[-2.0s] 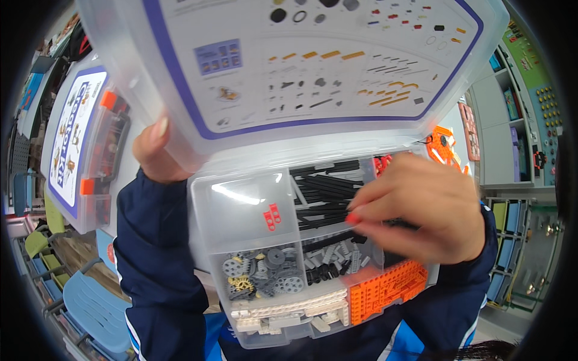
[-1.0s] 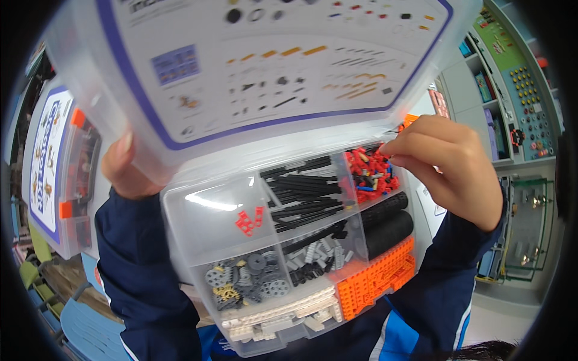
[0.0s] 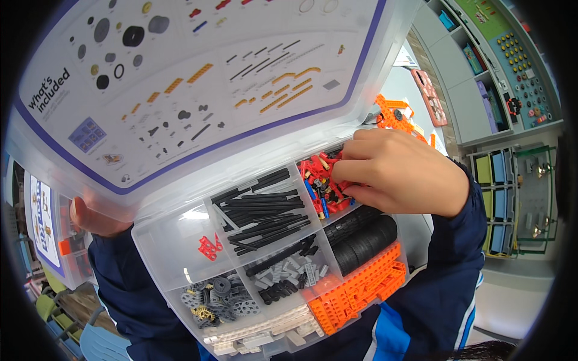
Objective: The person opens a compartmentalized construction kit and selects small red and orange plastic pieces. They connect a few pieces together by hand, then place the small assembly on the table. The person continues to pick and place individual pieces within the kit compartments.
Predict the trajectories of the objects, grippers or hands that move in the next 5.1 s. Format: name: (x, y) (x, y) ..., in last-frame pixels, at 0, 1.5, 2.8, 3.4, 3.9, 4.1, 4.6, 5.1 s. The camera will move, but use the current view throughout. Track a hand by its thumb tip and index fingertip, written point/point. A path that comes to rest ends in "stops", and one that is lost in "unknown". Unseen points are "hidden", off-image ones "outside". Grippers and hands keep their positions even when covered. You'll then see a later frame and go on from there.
clear kit box lid with parts chart: (194, 83) (200, 81) (200, 78) (204, 73) (189, 82) (182, 84) (177, 85) (177, 86)
small red connector: hidden hidden (347, 175) (213, 242) hidden hidden hidden hidden
left hand: (69, 210)/(101, 142) (82, 199)/(123, 122) (82, 202)/(112, 132) (91, 196)/(130, 119) (77, 207)/(97, 146) (75, 208)/(93, 148) stops
right hand: (358, 188)/(350, 177) (363, 150)/(355, 132) (351, 181)/(344, 164) (343, 183)/(318, 156) (382, 184)/(371, 182) (388, 179)/(365, 176) (359, 205)/(328, 196) (375, 206)/(345, 203)

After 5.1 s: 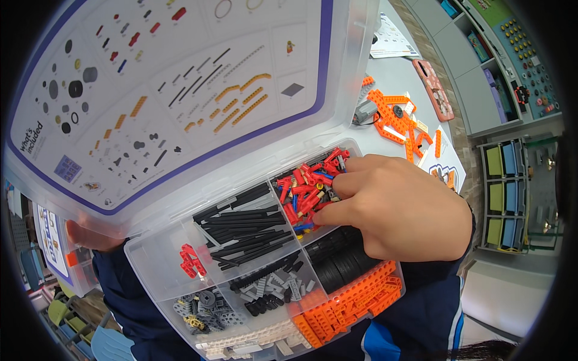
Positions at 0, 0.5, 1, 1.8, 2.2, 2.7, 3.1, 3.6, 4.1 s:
clear kit box lid with parts chart: (163, 99) (163, 102) (163, 108) (152, 92) (151, 84) (167, 82) (172, 79) stops
small red connector: hidden hidden hidden (246, 264) (184, 271) stops
left hand: (76, 228)/(88, 170) (78, 228)/(89, 169) (77, 225)/(89, 164) (86, 212)/(122, 133) (89, 212)/(124, 130) (92, 214)/(121, 136) (92, 220)/(119, 140) (92, 227)/(114, 144) (91, 226)/(112, 144)
right hand: (367, 218)/(333, 216) (386, 213)/(351, 209) (365, 211)/(337, 203) (268, 267)/(243, 256) (245, 263)/(204, 249) (377, 133)/(366, 73) (296, 126)/(231, 40) (276, 136)/(196, 57) (272, 131)/(194, 60)

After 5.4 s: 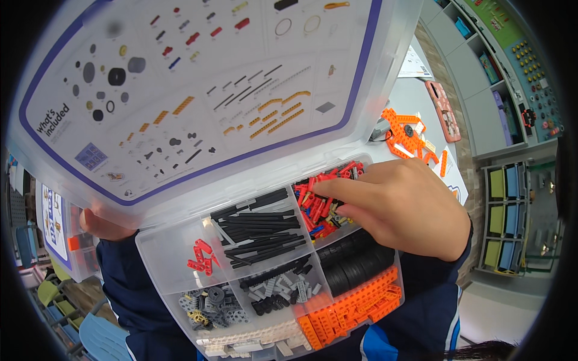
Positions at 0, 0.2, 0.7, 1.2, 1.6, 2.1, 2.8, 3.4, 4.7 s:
short red tube connector: hidden hidden hidden (326, 191) (377, 170) (382, 168) (388, 175) (392, 167) hidden
right hand: (354, 212)/(341, 199) (362, 217)/(348, 203) (331, 194)/(331, 186) (342, 192)/(346, 185) (378, 186)/(398, 186) (381, 181)/(385, 166) (385, 196)/(377, 170) (387, 182)/(381, 174) (374, 217)/(332, 186)

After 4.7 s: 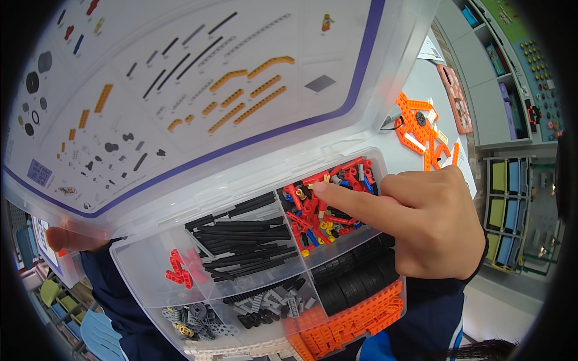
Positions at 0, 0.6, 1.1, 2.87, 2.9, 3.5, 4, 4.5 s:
short red tube connector: hidden hidden hidden hidden hidden hidden (372, 190) (357, 195)
short red tube connector: hidden hidden hidden hidden hidden hidden (359, 169) (340, 174)
right hand: (381, 227)/(331, 189) (393, 236)/(336, 196) (385, 237)/(337, 195) (405, 224)/(374, 191) (397, 220)/(369, 190) (362, 195)/(354, 176) (411, 138)/(322, 130) (411, 127)/(306, 136)

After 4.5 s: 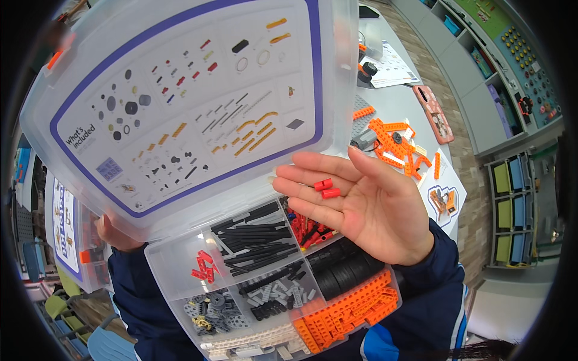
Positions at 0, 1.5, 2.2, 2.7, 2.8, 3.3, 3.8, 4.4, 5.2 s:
clear kit box lid with parts chart: (190, 116) (200, 110) (201, 110) (197, 114) (193, 116) (186, 122) (191, 120) (189, 122) (187, 125)
short red tube connector: (322, 185) (174, 282) stops
bunch of red connector pins: hidden hidden hidden hidden hidden hidden (360, 188) (375, 184) (410, 171)
left hand: (97, 220)/(119, 175) (118, 220)/(146, 158) (117, 222)/(144, 160) (100, 234)/(120, 175) (98, 234)/(118, 176) (95, 236)/(114, 180) (94, 235)/(114, 180) (91, 235)/(112, 181) (90, 228)/(113, 177)
right hand: (359, 143)/(295, 159) (454, 156)/(418, 133) (246, 165)/(211, 91) (376, 187)/(366, 167) (373, 195)/(364, 184) (337, 203)/(320, 193) (354, 196)/(368, 187) (346, 192)/(350, 175) (384, 178)/(379, 178)

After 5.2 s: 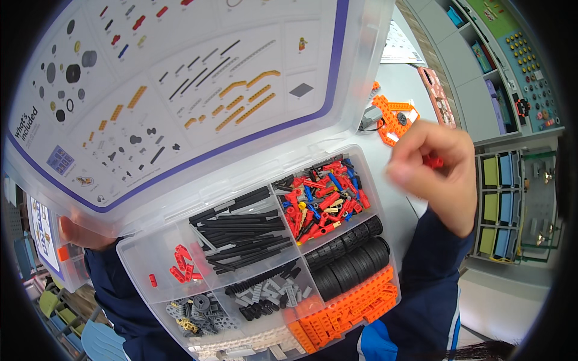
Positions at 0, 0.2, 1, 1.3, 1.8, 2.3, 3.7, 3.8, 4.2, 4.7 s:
clear kit box lid with parts chart: (164, 95) (163, 96) (175, 89) (171, 86) (175, 87) (175, 85) (174, 81) (174, 80) (167, 88) hidden
bunch of red connector pins: (433, 162) (429, 165) (417, 176) (413, 180) hidden hidden (318, 139) (365, 148) (366, 170) hidden
left hand: (63, 223)/(84, 160) (62, 224)/(84, 161) (62, 217)/(87, 161) (62, 215)/(85, 162) (62, 220)/(86, 164) (65, 216)/(86, 164) (70, 211)/(90, 160) (69, 212)/(90, 160) (68, 216)/(88, 162) unknown
right hand: (402, 167)/(394, 166) (371, 202)/(380, 191) (373, 199)/(374, 189) (367, 210)/(367, 200) (340, 207)/(345, 193) (340, 212)/(335, 196) (309, 146)/(330, 135) (311, 154)/(329, 144) (402, 126)/(343, 134) (333, 247)/(334, 226)

